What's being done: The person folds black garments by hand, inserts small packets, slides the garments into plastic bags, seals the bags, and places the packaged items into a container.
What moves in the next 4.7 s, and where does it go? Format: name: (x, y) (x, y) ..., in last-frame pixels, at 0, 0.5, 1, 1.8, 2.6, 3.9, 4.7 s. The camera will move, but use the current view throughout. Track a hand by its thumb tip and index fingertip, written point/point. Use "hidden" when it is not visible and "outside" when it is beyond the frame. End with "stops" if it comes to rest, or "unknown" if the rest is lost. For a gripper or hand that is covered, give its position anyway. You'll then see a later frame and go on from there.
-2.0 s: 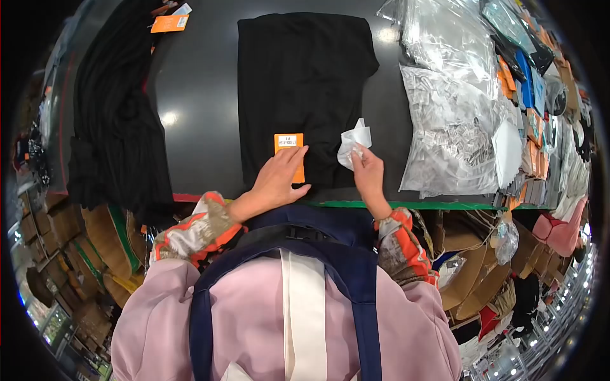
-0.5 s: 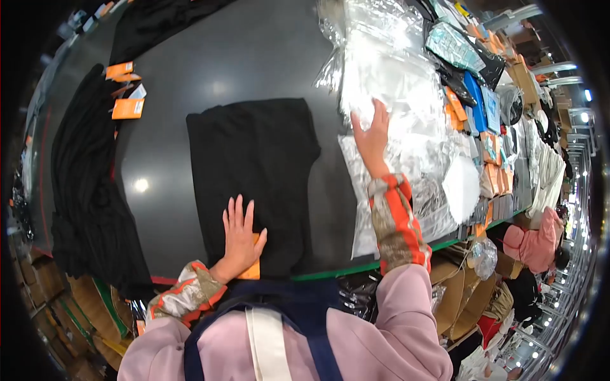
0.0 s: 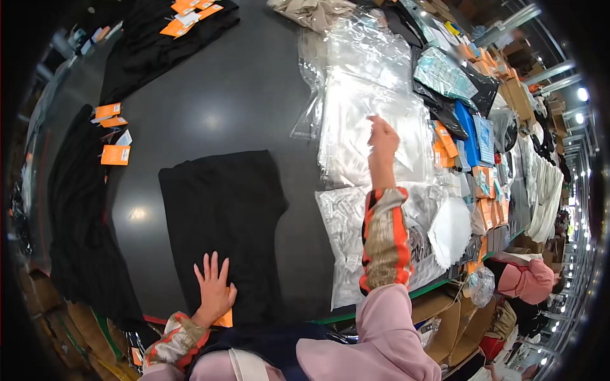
black pants with orange tag: (225, 233) (225, 233) (225, 233) (225, 233) (225, 233) (225, 233) (224, 250)
clear plastic bag: (374, 129) (242, 163) (237, 217) (189, 234) (177, 168) (221, 124) (216, 211)
left hand: (230, 286)/(226, 260) (195, 224)/(215, 225) (154, 245)/(163, 242) (176, 231)/(180, 213) (105, 180)/(117, 168) (174, 191)/(175, 172) (207, 314)/(191, 290)
right hand: (374, 116)/(367, 117) (214, 284)/(216, 260) (224, 295)/(224, 288) (173, 331)/(164, 322) (246, 177)/(248, 164) (277, 190)/(274, 177) (252, 311)/(263, 286)

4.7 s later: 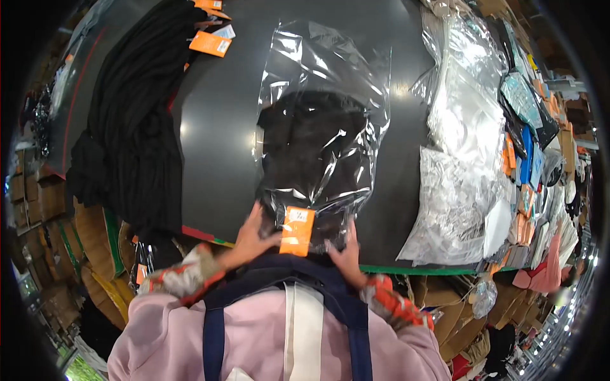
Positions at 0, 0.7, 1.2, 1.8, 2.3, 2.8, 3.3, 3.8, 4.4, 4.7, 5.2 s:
black pants with orange tag: (313, 171) (319, 124) (325, 133) (339, 109) (337, 111) (328, 118) (324, 123) (321, 138) stops
clear plastic bag: (322, 129) (318, 144) (322, 143) (335, 127) (334, 123) (327, 127) (323, 137) (328, 145) (328, 151) (332, 151) (320, 157)
left hand: (279, 234)/(264, 204) (230, 243)/(230, 245) (322, 167)/(322, 136) (268, 170)/(275, 168) (278, 194)/(278, 180) (256, 199)/(257, 187) (234, 178)/(236, 148) (253, 213)/(257, 210) (249, 218)/(259, 231) (253, 218)/(258, 236) (227, 213)/(233, 213)
right hand: (327, 242)/(347, 218) (364, 258)/(364, 248) (358, 104)/(362, 96) (329, 177)/(340, 149) (366, 200)/(387, 192) (365, 221)/(375, 212) (372, 203)/(368, 206) (356, 235)/(357, 232) (254, 236)/(250, 229) (254, 240)/(251, 231) (348, 313)/(350, 310)

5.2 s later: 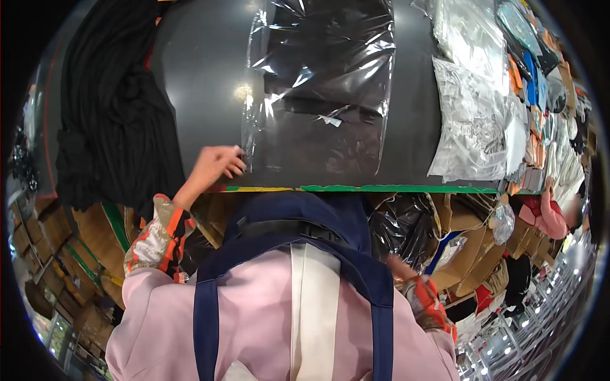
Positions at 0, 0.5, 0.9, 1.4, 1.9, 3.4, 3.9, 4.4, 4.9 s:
black pants with orange tag: (326, 55) (326, 55) (326, 55) (326, 48) (328, 37) (329, 283) (329, 283) hidden hidden
clear plastic bag: (321, 84) (312, 54) (308, 56) (308, 55) (294, 33) (330, 288) (330, 288) hidden hidden
left hand: (236, 152)/(242, 152) (272, 126)/(282, 123) (252, 96)/(275, 109) (259, 104)/(250, 105) (280, 87)/(283, 85) (389, 260)/(386, 256) (363, 266)/(361, 260) (272, 188)/(275, 178) unknown
right hand: (382, 244)/(384, 241) (375, 141)/(370, 138) (375, 160)/(377, 132) (379, 118)/(383, 118) (322, 128)/(353, 95) (318, 292)/(319, 289) outside outside (275, 120)/(262, 101)

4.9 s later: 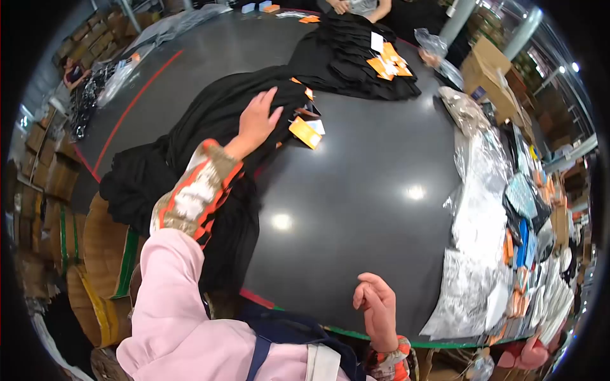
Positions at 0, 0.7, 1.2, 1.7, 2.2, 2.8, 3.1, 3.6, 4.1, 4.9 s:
black pants with orange tag: (210, 133) (254, 75) (294, 244) (315, 267) (290, 256) (303, 263) (298, 264) (338, 370) outside outside
left hand: (281, 109)/(275, 89) (323, 73)/(323, 67) (348, 304)/(349, 308) (347, 276)/(354, 272) (357, 294)/(354, 287) (322, 304)/(343, 297) (298, 270)/(322, 262) outside outside (403, 368)/(391, 370)
right hand: (364, 289)/(360, 277) (365, 258)/(359, 253) (387, 306)/(383, 305) (369, 318)/(370, 313) (370, 301)/(364, 303) (369, 304)/(364, 303) (346, 323)/(351, 313) outside outside outside

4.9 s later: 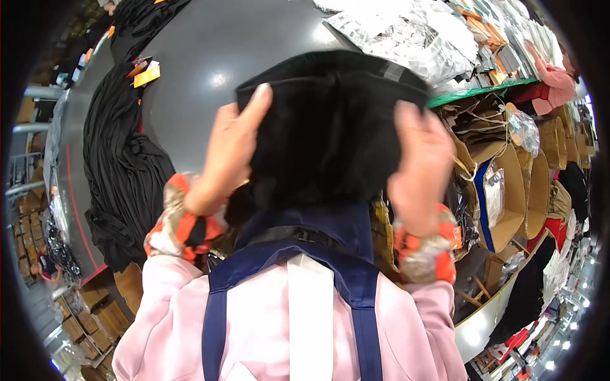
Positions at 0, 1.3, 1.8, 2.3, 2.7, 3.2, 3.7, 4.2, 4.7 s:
black pants with orange tag: (329, 133) (265, 148) (214, 62) (237, 64) (252, 65) (255, 65) (254, 67) (253, 56) (249, 54)
left hand: (270, 94)/(280, 116) (112, 154)/(111, 117) unknown
right hand: (386, 124)/(392, 101) (388, 142)/(377, 147) outside/(286, 10) unknown

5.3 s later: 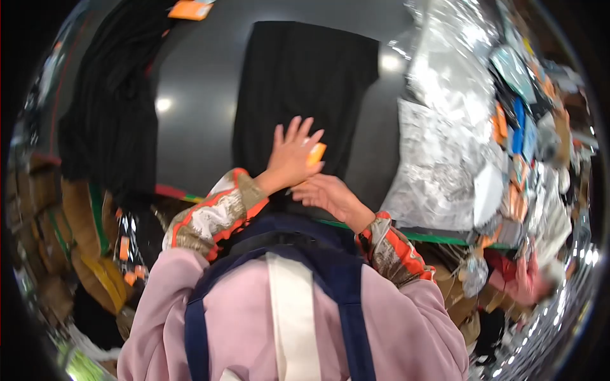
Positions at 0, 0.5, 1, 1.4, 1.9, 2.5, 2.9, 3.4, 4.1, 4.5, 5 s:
black pants with orange tag: (305, 103) (313, 101) (313, 101) (313, 101) (313, 101) (313, 101) (298, 114) (293, 114) (296, 109) stops
small desiccant packet: hidden hidden (459, 188) (429, 183) (401, 187) (352, 195) (345, 189) (336, 183) hidden hidden hidden
white paper sheet: hidden (487, 195) (487, 195) (487, 195) (488, 187) (400, 171) (335, 170) (335, 183) hidden hidden hidden
left hand: (318, 161)/(319, 131) (314, 160)/(323, 132) (339, 154)/(348, 128) (440, 176)/(438, 176) (413, 181)/(413, 182) (359, 183)/(363, 181) (295, 190)/(296, 165) (284, 188)/(296, 158) (275, 188)/(284, 161) (303, 175)/(300, 142) (295, 165)/(305, 143)
right hand: (316, 174)/(303, 176) (448, 183)/(455, 177) (458, 185)/(454, 192) (442, 182)/(440, 181) (477, 189)/(481, 184) (394, 182)/(395, 175) (325, 182)/(323, 173) (333, 191)/(328, 178) (309, 130)/(299, 127) (430, 67)/(438, 68) (453, 74)/(449, 74)

